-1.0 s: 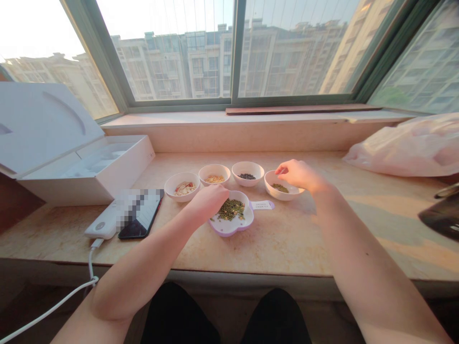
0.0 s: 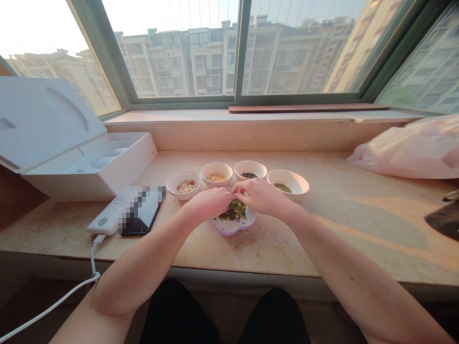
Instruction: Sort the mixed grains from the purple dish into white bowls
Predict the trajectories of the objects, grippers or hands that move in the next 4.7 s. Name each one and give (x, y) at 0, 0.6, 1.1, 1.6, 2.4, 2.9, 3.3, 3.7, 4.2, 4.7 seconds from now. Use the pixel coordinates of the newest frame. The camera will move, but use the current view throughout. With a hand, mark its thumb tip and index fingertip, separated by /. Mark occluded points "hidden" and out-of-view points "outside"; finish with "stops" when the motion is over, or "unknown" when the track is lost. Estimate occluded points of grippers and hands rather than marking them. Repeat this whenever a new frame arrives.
right hand: (238, 194)/(234, 200) (239, 197)/(237, 207) (241, 198)/(239, 207) (240, 197)/(237, 206) (237, 198)/(233, 204) (241, 190)/(235, 195) (222, 219)/(222, 205) (222, 203)/(221, 208) (231, 200)/(221, 203) (230, 193)/(222, 193)

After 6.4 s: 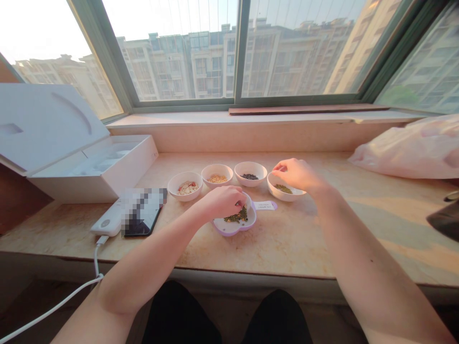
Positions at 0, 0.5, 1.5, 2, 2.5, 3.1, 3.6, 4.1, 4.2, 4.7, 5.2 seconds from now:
pinch of green mung beans: hidden hidden (227, 203) (229, 194) (271, 166) (277, 175) hidden hidden hidden hidden hidden
yellow soybean: (241, 204) (221, 174) (220, 176) hidden hidden hidden hidden hidden hidden hidden hidden
yellow soybean: hidden hidden hidden hidden hidden hidden (240, 207) (225, 173) (219, 170) (216, 174) hidden
left hand: (237, 204)/(238, 212) (219, 175)/(221, 179) (217, 176)/(218, 181) (219, 175)/(220, 180) (233, 199)/(235, 207) (238, 213)/(235, 219) (236, 207)/(239, 218) (222, 174)/(229, 178) (216, 172)/(223, 173) (212, 174)/(215, 179) (213, 174)/(216, 179)
right hand: (276, 173)/(273, 176) (248, 184)/(247, 186) (232, 202)/(229, 211) (237, 194)/(227, 196) (274, 167)/(268, 170) (277, 177)/(276, 178) (274, 176)/(273, 178) (246, 191)/(243, 194) (237, 203)/(233, 205) (220, 214)/(220, 209) (228, 202)/(225, 208)

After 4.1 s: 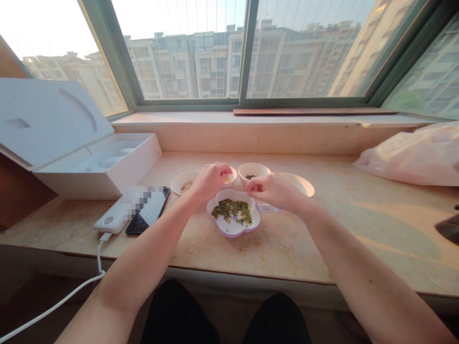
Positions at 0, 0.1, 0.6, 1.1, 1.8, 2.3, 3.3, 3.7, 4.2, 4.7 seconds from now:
pinch of green mung beans: hidden hidden hidden (227, 204) (228, 195) (270, 170) (280, 173) hidden hidden hidden
yellow soybean: (229, 174) (223, 170) (219, 174) hidden hidden hidden hidden hidden hidden hidden
left hand: (226, 175)/(232, 178) (219, 172)/(226, 173) (215, 175)/(218, 179) (216, 174)/(219, 179) (217, 173)/(221, 176) (230, 195)/(237, 202) (228, 203)/(236, 213) (228, 201)/(246, 206) (238, 185)/(253, 178) (240, 183)/(251, 178)
right hand: (250, 193)/(246, 195) (240, 204)/(236, 206) (223, 215)/(223, 210) (231, 202)/(228, 209) (234, 192)/(227, 196) (274, 172)/(267, 172) (283, 176)/(279, 178) (281, 174)/(278, 175) (248, 183)/(245, 184) (240, 185)/(244, 191)

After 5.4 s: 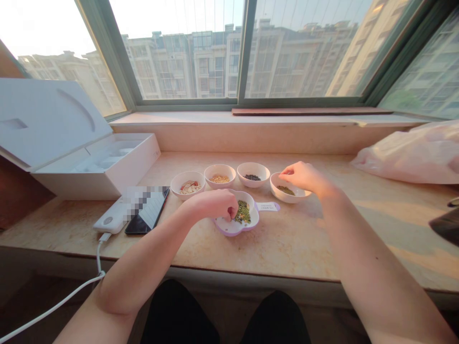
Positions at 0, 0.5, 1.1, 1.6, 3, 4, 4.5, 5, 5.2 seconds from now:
pinch of green mung beans: hidden hidden hidden hidden (238, 186) (280, 175) (282, 181) hidden hidden
left hand: (226, 219)/(229, 224) (228, 220)/(226, 223) (231, 193)/(229, 197) (218, 175)/(219, 180) (222, 174)/(225, 179) (232, 209)/(240, 214) unknown
right hand: (281, 179)/(280, 182) (276, 177)/(276, 181) (256, 181)/(253, 182) (236, 220)/(231, 216) (232, 187)/(237, 193) (280, 177)/(280, 180) (283, 183)/(285, 185) unknown

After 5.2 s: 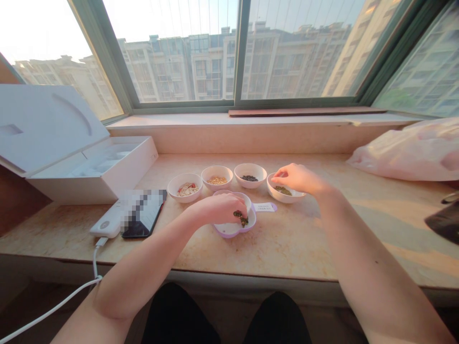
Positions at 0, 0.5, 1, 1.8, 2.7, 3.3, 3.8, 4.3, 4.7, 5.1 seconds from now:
pinch of green mung beans: hidden hidden hidden hidden (222, 206) (221, 203) (232, 190) (274, 174) (280, 179) hidden
left hand: (239, 220)/(243, 225) (235, 212)/(240, 222) (237, 201)/(246, 208) (213, 176)/(220, 177) (220, 180)/(224, 184) (220, 179)/(225, 183) (220, 178)/(225, 183) (226, 206)/(233, 213) (226, 211)/(237, 213) (225, 206)/(236, 213)
right hand: (272, 182)/(275, 184) (270, 182)/(270, 184) (269, 178)/(271, 182) (234, 200)/(231, 201) (225, 206)/(227, 213) (229, 205)/(224, 213) (237, 191)/(229, 194) (277, 176)/(273, 177) (284, 181)/(278, 183) (285, 185)/(277, 184)

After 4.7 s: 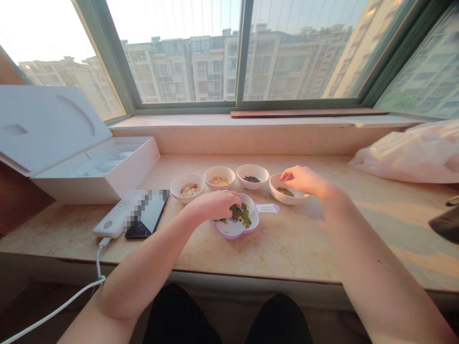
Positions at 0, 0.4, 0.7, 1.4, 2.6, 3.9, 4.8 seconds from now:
pinch of green mung beans: hidden hidden hidden hidden (229, 206) (241, 182) (278, 175)
left hand: (229, 212)/(239, 214) (227, 207)/(238, 214) (230, 209)/(239, 215) (239, 218)/(236, 224) (216, 181)/(217, 190) (221, 176)/(225, 181) (214, 215)/(220, 221)
right hand: (287, 182)/(280, 184) (287, 186)/(279, 185) (281, 184)/(278, 185) (277, 182)/(275, 184) (231, 209)/(228, 216) (241, 187)/(240, 184) (281, 179)/(276, 179)

